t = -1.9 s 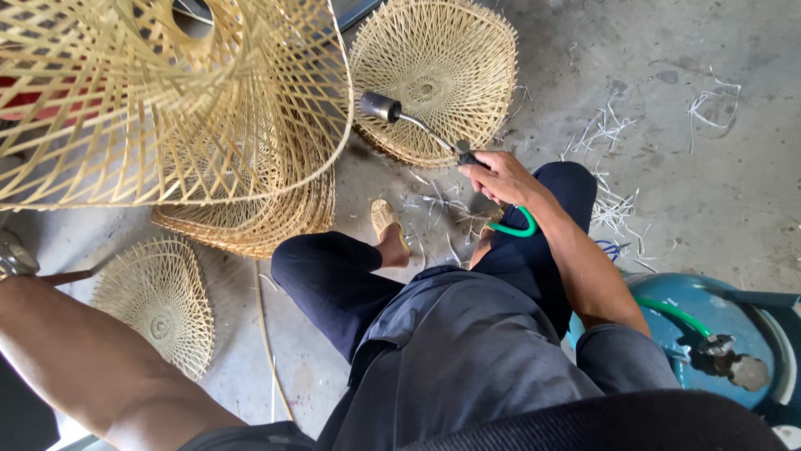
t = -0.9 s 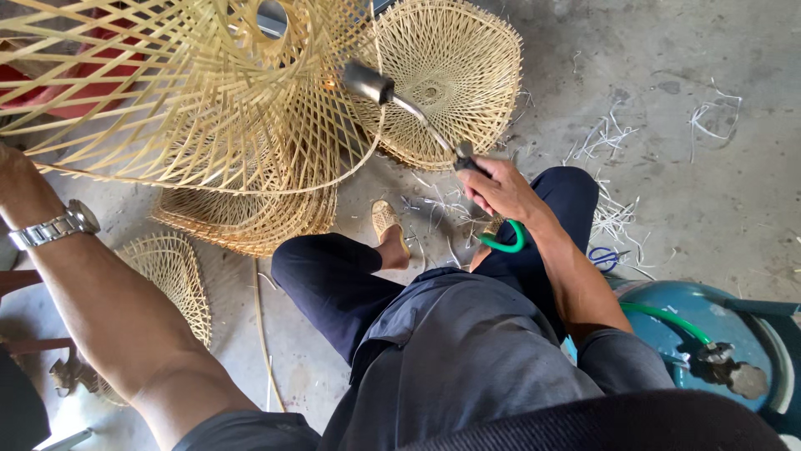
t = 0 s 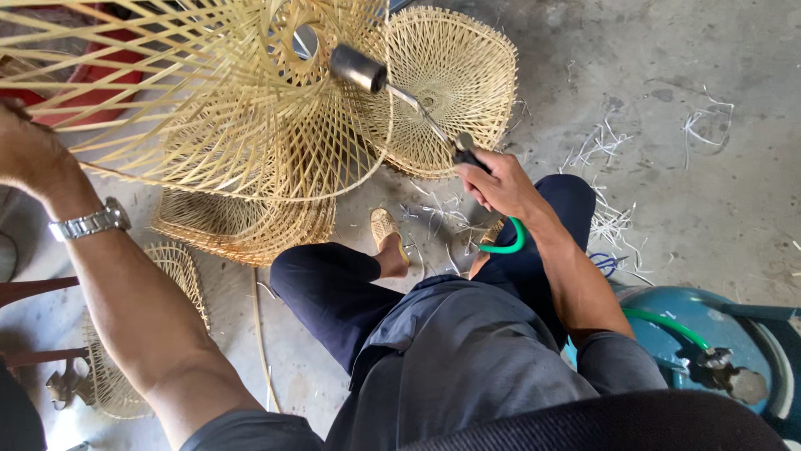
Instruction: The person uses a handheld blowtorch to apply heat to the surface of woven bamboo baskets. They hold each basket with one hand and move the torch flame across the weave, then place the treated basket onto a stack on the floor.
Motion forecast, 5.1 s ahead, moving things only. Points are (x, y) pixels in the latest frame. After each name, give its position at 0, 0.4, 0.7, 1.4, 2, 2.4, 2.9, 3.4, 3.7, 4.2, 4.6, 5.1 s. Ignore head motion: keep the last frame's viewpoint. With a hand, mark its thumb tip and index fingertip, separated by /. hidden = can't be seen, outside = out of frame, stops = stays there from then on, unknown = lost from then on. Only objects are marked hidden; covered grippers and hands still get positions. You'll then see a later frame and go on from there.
blowtorch with green hose: (425, 116) (420, 117) (413, 112) (414, 154) (404, 173) (408, 170) (422, 163) (432, 145) (418, 136) (427, 139) (409, 119) (406, 116)
woven bamboo basket: (257, 69) (267, 70) (279, 71) (284, 50) (287, 63) (261, 67) (234, 71) (226, 68) (229, 69) (233, 67) (264, 62) (301, 73)
left hand: outside/(17, 96) (7, 43)/(49, 62) (46, 9)/(36, 7) outside/(54, 13) (41, 2)/(52, 37) unknown
right hand: (461, 169)/(467, 183) (457, 172)/(464, 181) (449, 164)/(454, 170) (454, 191)/(459, 199) (436, 205)/(448, 201) (439, 212)/(446, 198) (449, 201)/(456, 204) (455, 183)/(462, 196) (447, 174)/(449, 185) (452, 181)/(454, 190) (445, 169)/(448, 180) (450, 166)/(451, 171)

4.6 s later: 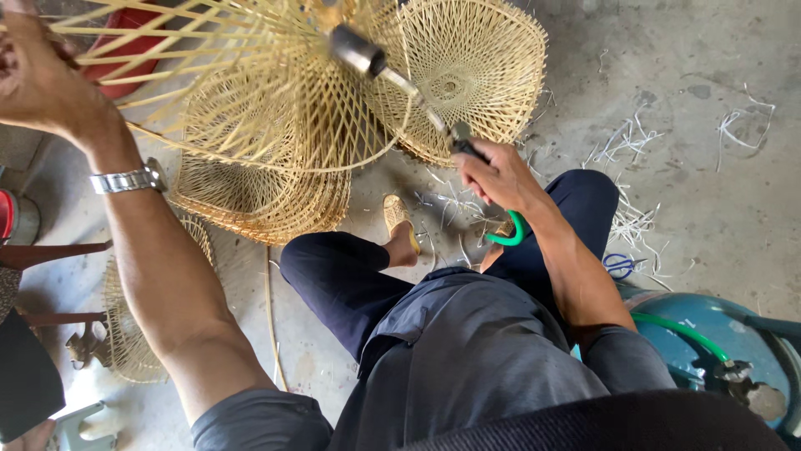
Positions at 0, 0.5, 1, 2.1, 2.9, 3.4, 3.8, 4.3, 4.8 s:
blowtorch with green hose: (425, 108) (422, 104) (394, 144) (404, 160) (419, 50) outside outside (469, 70) (426, 89)
woven bamboo basket: (282, 44) (318, 56) (337, 46) (343, 59) (348, 74) (386, 115) (411, 152) (394, 160) (394, 151)
left hand: (13, 9)/(33, 27) (91, 10)/(79, 12) outside/(135, 8) outside/(168, 19) (236, 16)/(224, 21) (316, 28)/(296, 17) (346, 64)/(326, 40) (297, 100)/(277, 73) (409, 186)/(394, 171)
right hand: (459, 161)/(461, 172) (465, 158)/(466, 163) (440, 192)/(440, 188) (441, 203)/(441, 197) (456, 116)/(458, 117) (526, 18)/(537, 13) (530, 50)/(535, 29) (488, 138)/(502, 129) (453, 145)/(465, 123)

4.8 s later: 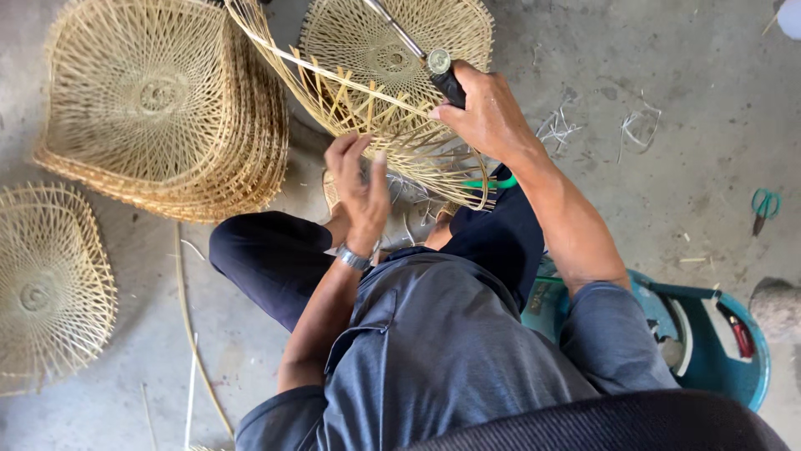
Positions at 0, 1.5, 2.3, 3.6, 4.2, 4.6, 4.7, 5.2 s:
blowtorch with green hose: (411, 44) (485, 79) (458, 28) outside outside outside outside (331, 6)
woven bamboo basket: (369, 113) (270, 99) (286, 34) outside outside outside outside outside
left hand: (381, 154)/(365, 136) outside outside outside outside outside outside outside
right hand: (435, 111)/(449, 88) (480, 153)/(492, 157) (458, 79)/(458, 95) (428, 85)/(426, 89) (465, 49)/(465, 59) (394, 91)/(399, 94) (396, 94)/(399, 98) (390, 108)/(393, 96)

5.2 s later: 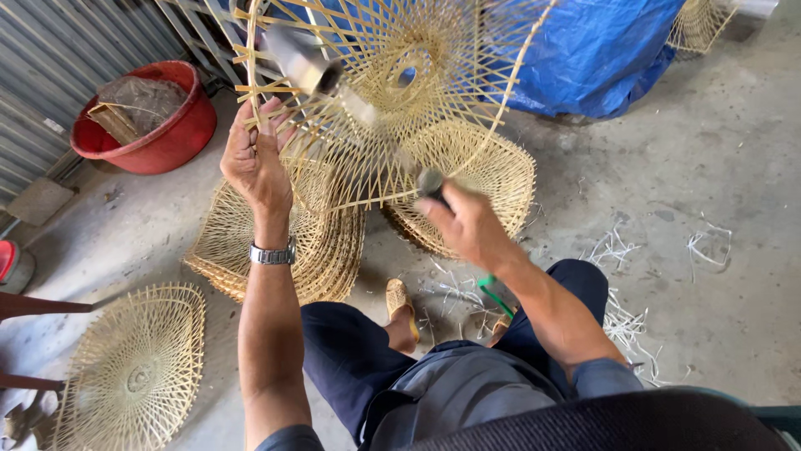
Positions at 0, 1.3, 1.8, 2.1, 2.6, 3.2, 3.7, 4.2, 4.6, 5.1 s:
blowtorch with green hose: (390, 144) (364, 164) (349, 185) (369, 181) (415, 163) (457, 183) (433, 148) (476, 161) (495, 143) (498, 131)
woven bamboo basket: (398, 75) (337, 84) (331, 88) (313, 91) (303, 90) (299, 90) (313, 68) (310, 71) (322, 73) (324, 88)
left hand: (266, 124)/(253, 99) (163, 48)/(167, 81) (112, 46)/(90, 53) (104, 40)/(102, 71) (133, 34)/(129, 54) (85, 57)/(121, 51) (115, 52)/(127, 40) (90, 93)/(118, 69) (102, 101)/(122, 86) (105, 101)/(124, 89)
right hand: (425, 203)/(428, 197) (392, 218)/(398, 228) (380, 225)/(383, 229) (398, 221)/(399, 221) (425, 207)/(428, 214) (457, 226)/(461, 241) (447, 197)/(447, 202) (473, 202)/(473, 215) (483, 180)/(482, 190) (491, 168)/(489, 174)

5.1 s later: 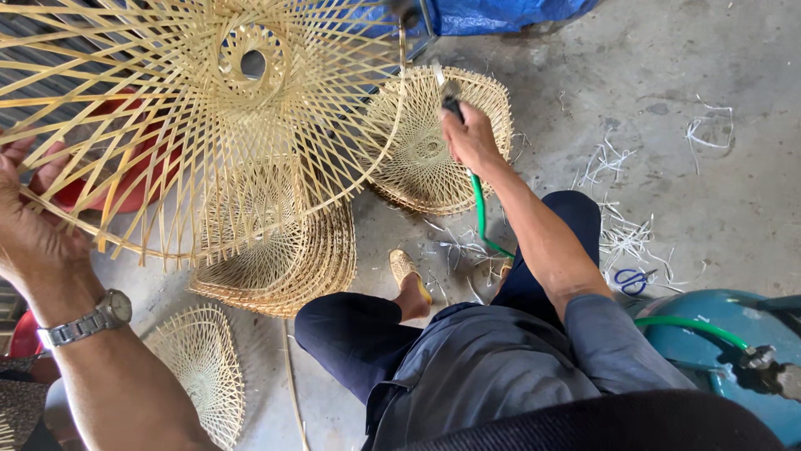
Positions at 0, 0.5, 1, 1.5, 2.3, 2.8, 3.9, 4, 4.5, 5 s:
blowtorch with green hose: (438, 73) (453, 49) (461, 38) (389, 42) (384, 125) (402, 70) (450, 99) (475, 100) (467, 99) (444, 106)
woven bamboo basket: (238, 81) (251, 89) (244, 90) (246, 94) (249, 90) (260, 89) (190, 91) (167, 101) (109, 162) (70, 238)
left hand: outside/(18, 148) (25, 144)/(10, 126) (40, 151)/(16, 127) (63, 137)/(54, 118) (70, 124)/(55, 102) (79, 120)/(62, 98) (49, 189)/(32, 168) (50, 211)/(32, 191) (91, 305)/(65, 298) (125, 364)/(105, 361)
right hand: (441, 116)/(443, 123) (455, 102)/(456, 109) (461, 100)/(463, 111) (422, 108)/(426, 110) (407, 178)/(415, 184) (419, 136)/(422, 142) (463, 174)/(461, 169) (473, 164)/(472, 157) (469, 160)/(471, 156) (458, 161)/(460, 155)

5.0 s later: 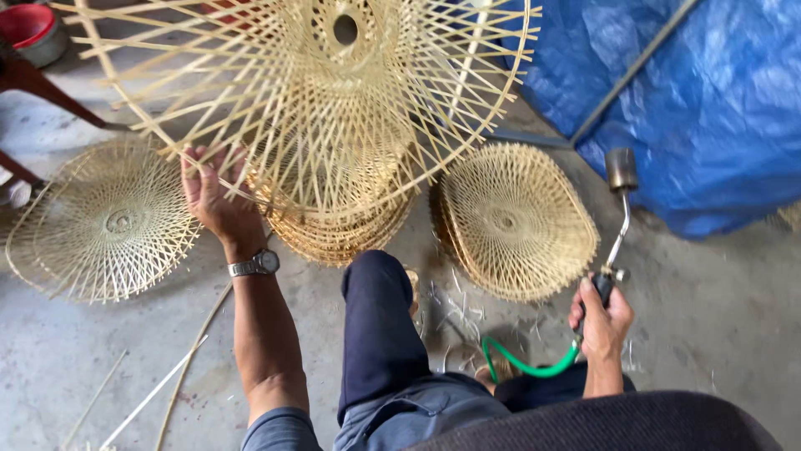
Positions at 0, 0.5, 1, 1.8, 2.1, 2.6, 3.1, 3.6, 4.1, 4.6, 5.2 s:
blowtorch with green hose: (619, 238) (589, 237) (562, 241) (554, 245) (550, 239) (551, 246) (555, 244) (561, 252) (561, 256) (571, 260) (581, 262)
woven bamboo basket: (332, 56) (311, 109) (317, 154) (319, 145) (328, 128) (330, 141) stops
left hand: (204, 164)/(189, 144) (202, 174)/(192, 162) (293, 209)/(264, 209) (323, 181)/(298, 177) (308, 154)/(283, 143) (313, 216)/(315, 224) (357, 256)/(352, 248) (346, 218)/(333, 200) (338, 230)/(325, 217) (384, 220)/(386, 200) (456, 278)/(459, 266)
right hand: (585, 282)/(587, 279) (564, 283)/(568, 278) (544, 285)/(547, 279) (538, 288)/(543, 282) (537, 283)/(541, 277) (538, 288)/(541, 282) (539, 288)/(545, 281) (546, 294)/(549, 289) (545, 295)/(547, 289) (549, 296)/(552, 291) (557, 282)/(561, 277)

